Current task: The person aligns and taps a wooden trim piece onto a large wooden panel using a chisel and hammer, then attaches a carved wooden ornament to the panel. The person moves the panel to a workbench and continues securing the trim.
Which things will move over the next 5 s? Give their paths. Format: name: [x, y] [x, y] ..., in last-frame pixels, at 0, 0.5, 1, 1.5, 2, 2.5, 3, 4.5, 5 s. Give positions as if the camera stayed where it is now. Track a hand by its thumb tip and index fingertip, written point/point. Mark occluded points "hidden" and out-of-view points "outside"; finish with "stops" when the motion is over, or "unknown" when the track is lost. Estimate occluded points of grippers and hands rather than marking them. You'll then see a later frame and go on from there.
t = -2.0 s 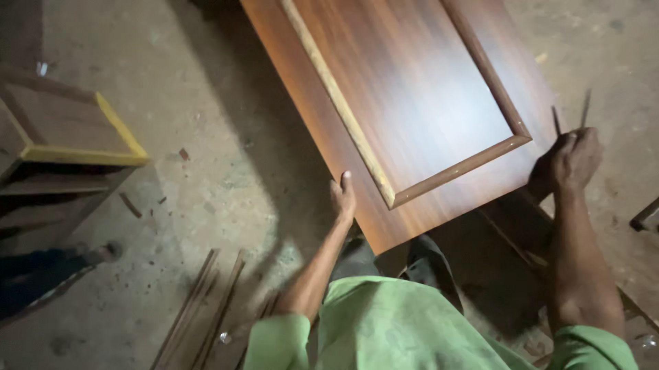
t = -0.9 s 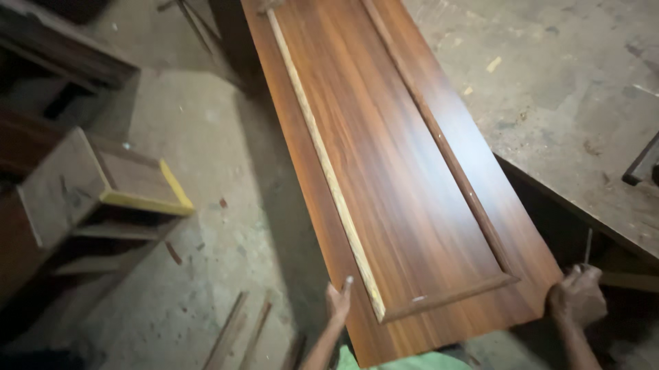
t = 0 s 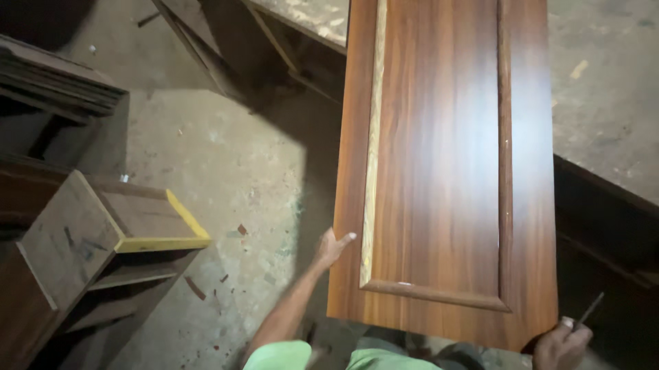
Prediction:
large wooden door panel with trim: [443, 108] [438, 77] [416, 117] [410, 228] stops
tapered metal file: [587, 312] [571, 296] [500, 273] [518, 288] [489, 272] [448, 257] [444, 264] [430, 262] [408, 259]
left hand: [355, 234]/[340, 232] [342, 221]/[330, 230] [318, 153]/[304, 161] [313, 211]/[304, 199] [432, 262]/[421, 250] [428, 266]/[415, 251] [428, 267]/[426, 264] [406, 261]/[410, 259] [386, 278]/[362, 281]
right hand: [573, 316]/[572, 326] [547, 306]/[548, 314] [489, 277]/[491, 281] [519, 312]/[519, 296] [504, 290]/[503, 276] [477, 273]/[460, 257] [473, 262]/[450, 256] [457, 262]/[431, 256] [449, 258]/[426, 257]

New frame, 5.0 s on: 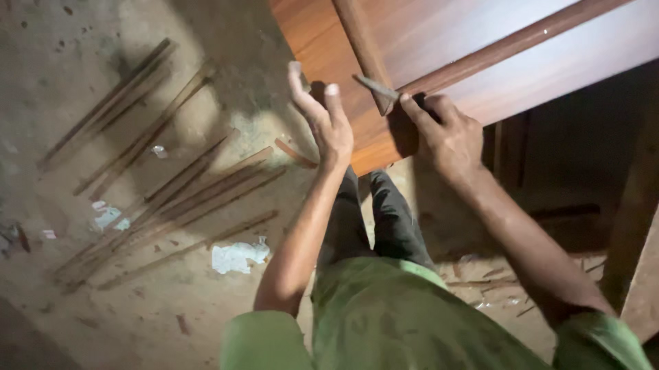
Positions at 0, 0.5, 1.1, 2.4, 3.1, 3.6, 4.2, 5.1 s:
tapered metal file: [383, 90] [383, 90] [376, 92] [389, 118] [373, 83] [385, 109] [383, 104] [380, 85]
left hand: [332, 90]/[296, 70] [322, 84]/[296, 64] [323, 81]/[297, 61] [317, 75]/[292, 53] stops
right hand: [432, 130]/[411, 107] [432, 127]/[413, 106] [430, 125]/[405, 105] [425, 119]/[405, 104] [417, 126]/[404, 111] [419, 133]/[403, 118] [416, 138]/[405, 124] [418, 125]/[403, 105]

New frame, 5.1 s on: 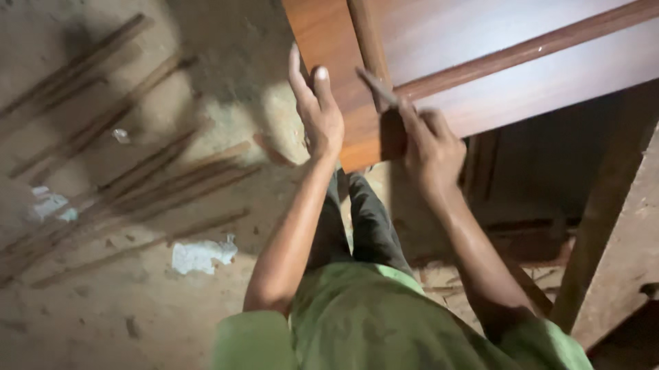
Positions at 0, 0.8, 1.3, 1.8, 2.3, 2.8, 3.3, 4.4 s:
tapered metal file: [381, 89] [383, 85] [536, 179] [512, 185] [501, 196] [524, 168] [518, 187] [507, 197]
left hand: [319, 74]/[295, 48] [317, 74]/[293, 51] [399, 157]/[371, 138] [417, 159]/[397, 131] [414, 152]/[394, 125] [411, 151]/[385, 126] [413, 153]/[387, 126] [413, 151]/[394, 126]
right hand: [414, 133]/[402, 111] [420, 128]/[408, 108] [518, 215]/[540, 200] [495, 228]/[515, 209] [491, 224]/[513, 203] [496, 225]/[517, 202] [500, 231]/[517, 207] [502, 218]/[524, 202]

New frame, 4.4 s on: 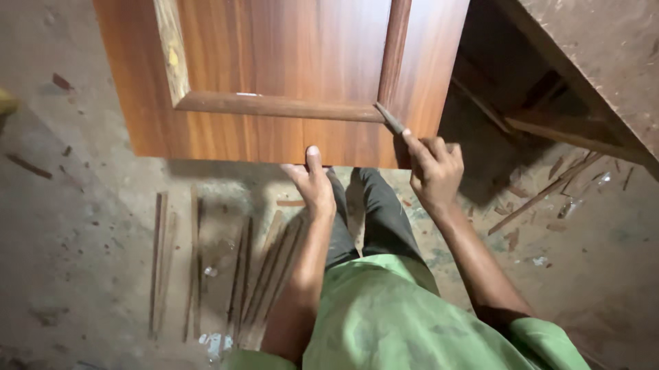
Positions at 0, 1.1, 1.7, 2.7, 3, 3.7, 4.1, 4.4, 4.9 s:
tapered metal file: [393, 121] [391, 103] [388, 104] [395, 114] [396, 112] [401, 114] [398, 110] [395, 100] [398, 122]
right hand: [414, 137]/[405, 115] [416, 141]/[404, 117] [416, 135]/[403, 110] [425, 153]/[408, 131] [424, 150]/[410, 130] [426, 143]/[412, 121] [426, 143]/[413, 120] [427, 143]/[412, 118] [431, 151]/[413, 118]

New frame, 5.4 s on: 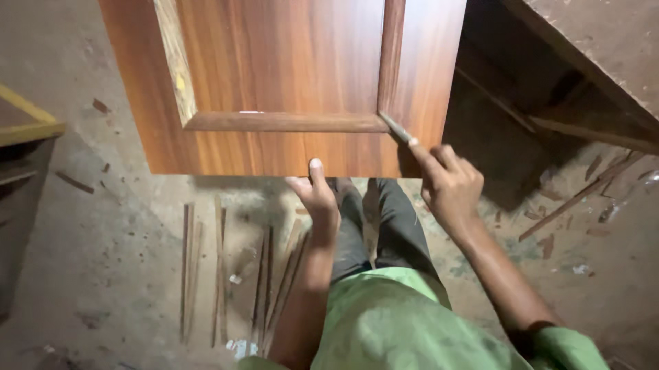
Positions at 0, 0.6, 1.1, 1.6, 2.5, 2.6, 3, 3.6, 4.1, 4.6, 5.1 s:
tapered metal file: [398, 131] [394, 125] [388, 109] [400, 96] [385, 129] [387, 125] [388, 109] [391, 100] [388, 129] [384, 119] [394, 124]
left hand: [313, 157]/[292, 145] [313, 155]/[292, 143] [312, 155]/[295, 143] [315, 169]/[304, 157] [357, 104]/[377, 83] [356, 123]/[381, 101] [340, 156]/[372, 127] [347, 153]/[376, 123] [343, 164]/[376, 133] [346, 166]/[378, 132] [345, 177]/[383, 143]
right hand: [427, 154]/[408, 126] [422, 142]/[407, 117] [416, 144]/[404, 115] [432, 145]/[422, 115] [371, 158]/[392, 139] [363, 151]/[388, 135] [347, 142]/[365, 131] [351, 139]/[380, 127] [352, 145]/[390, 131] [356, 151]/[379, 137] [367, 165]/[386, 146]

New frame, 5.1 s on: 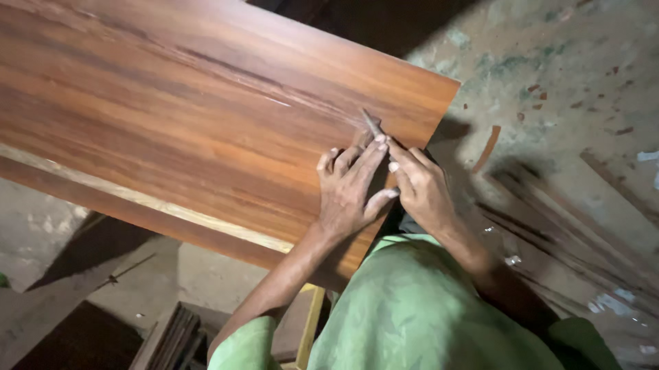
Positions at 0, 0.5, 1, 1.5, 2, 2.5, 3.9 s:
tapered metal file: [375, 127] [387, 134] [373, 127] [360, 124] [376, 136] [372, 130] [358, 121]
left hand: [402, 196]/[385, 150] [405, 199]/[389, 151] [393, 192]/[379, 150] [382, 188]/[369, 146] [382, 190]/[372, 147] [393, 188]/[381, 146] [367, 198]/[360, 152]
right hand: [402, 171]/[393, 144] [403, 165]/[395, 140] [389, 177]/[382, 141] [384, 178]/[376, 143] [383, 177]/[373, 140] [395, 167]/[386, 141] [367, 174]/[370, 151]

